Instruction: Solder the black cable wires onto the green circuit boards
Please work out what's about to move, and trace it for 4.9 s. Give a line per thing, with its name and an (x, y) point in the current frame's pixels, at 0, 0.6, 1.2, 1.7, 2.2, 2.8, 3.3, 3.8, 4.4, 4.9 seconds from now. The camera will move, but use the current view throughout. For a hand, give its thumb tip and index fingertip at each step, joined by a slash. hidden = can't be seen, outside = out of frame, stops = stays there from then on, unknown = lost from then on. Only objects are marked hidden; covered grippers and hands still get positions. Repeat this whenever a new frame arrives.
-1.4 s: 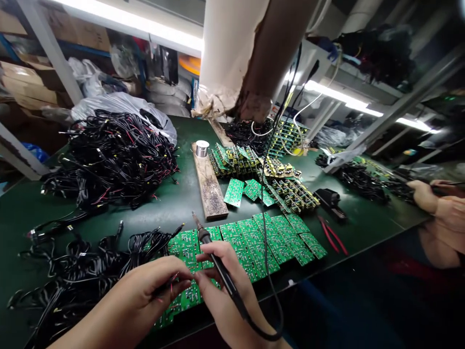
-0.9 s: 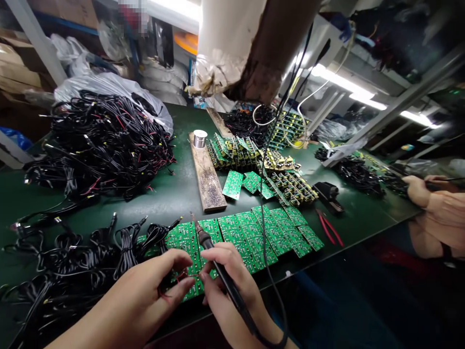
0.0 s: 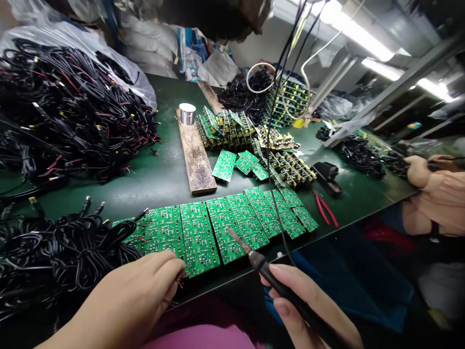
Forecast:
black soldering iron: (283, 289) hidden hidden (260, 291) (215, 282) (205, 278) (213, 280) (232, 280) (250, 292) (266, 304)
bunch of black cables with red leads: (98, 257) (95, 259) (95, 258) (97, 256) (91, 256) (84, 254) (84, 255) (89, 254) (95, 254) (94, 254)
left hand: (175, 274)/(178, 281) (181, 273)/(176, 286) (179, 271)/(176, 287) (179, 273)/(175, 286) (170, 280)/(175, 286) (154, 283)/(176, 278) (166, 275)/(176, 284) (176, 272)/(182, 283) (183, 268)/(182, 279) (183, 267)/(182, 280)

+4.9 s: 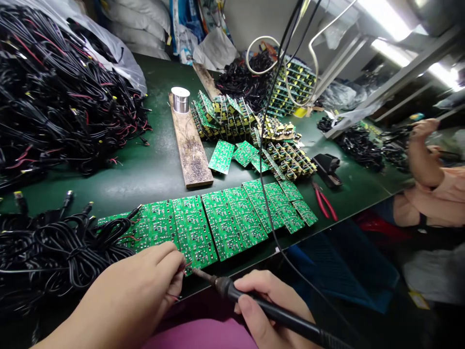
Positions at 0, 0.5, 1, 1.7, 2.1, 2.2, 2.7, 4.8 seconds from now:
black soldering iron: (265, 306) (267, 286) (268, 266) (211, 248) (211, 243) (210, 244) (212, 259) (243, 256)
bunch of black cables with red leads: (76, 256) (75, 256) (58, 236) (47, 245) (45, 249) (43, 250) (46, 249) hidden
left hand: (177, 266)/(177, 278) (177, 265)/(176, 277) (167, 250)/(165, 254) (166, 259)/(170, 258) (170, 258)/(173, 258) (171, 257)/(173, 258) (165, 246)/(172, 255) unknown

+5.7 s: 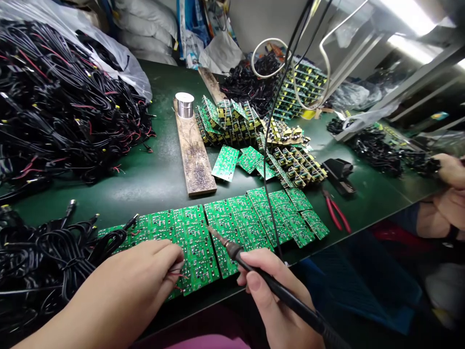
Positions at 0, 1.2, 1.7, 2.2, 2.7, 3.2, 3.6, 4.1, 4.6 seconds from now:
black soldering iron: (270, 282) (268, 292) (263, 275) (255, 269) (249, 270) (247, 270) (255, 268) (266, 270) (261, 264)
bunch of black cables with red leads: (64, 260) (65, 260) (50, 243) (46, 250) (59, 245) (57, 245) stops
left hand: (176, 262)/(172, 276) (170, 266)/(168, 278) (167, 242)/(165, 253) (165, 241)/(164, 253) (168, 239)/(162, 254) (167, 240)/(161, 255) (167, 242)/(163, 255) (165, 238)/(163, 248) unknown
right hand: (248, 273)/(241, 261) (250, 282)/(239, 273) (240, 268)/(233, 257) (236, 257)/(228, 249) (228, 261)/(220, 257) (224, 261)/(217, 257) (238, 257)/(229, 253) (245, 260)/(238, 255) (242, 255)/(234, 251)

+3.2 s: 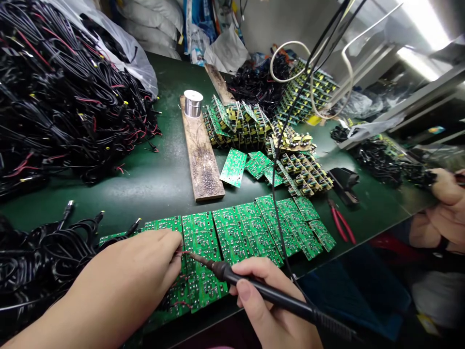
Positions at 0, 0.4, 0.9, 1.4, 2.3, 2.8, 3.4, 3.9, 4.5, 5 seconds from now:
black soldering iron: (265, 291) (276, 291) (288, 293) (280, 285) (264, 295) (281, 292) (274, 255) (267, 254) (268, 257) (259, 254)
bunch of black cables with red leads: (54, 257) (53, 258) (49, 260) (51, 259) (56, 256) (54, 258) (51, 244) stops
right hand: (239, 279)/(231, 274) (255, 276)/(247, 272) (263, 280)/(255, 274) (258, 273)/(250, 267) (239, 284)/(232, 277) (255, 277)/(246, 270) (250, 242)/(242, 239) (245, 243)/(236, 240) (246, 246)/(238, 243) (238, 241)/(229, 243)

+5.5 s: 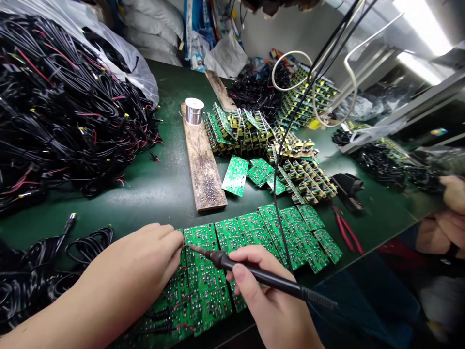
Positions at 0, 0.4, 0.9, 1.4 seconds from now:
black soldering iron: (262, 275) (272, 278) (286, 293) (282, 279)
left hand: (177, 249)/(172, 265) (177, 249)/(170, 264) (178, 247)/(177, 244) (182, 240)/(176, 252)
right hand: (235, 262)/(226, 262) (247, 264)/(239, 260) (258, 277)/(249, 269) (258, 265)/(248, 260)

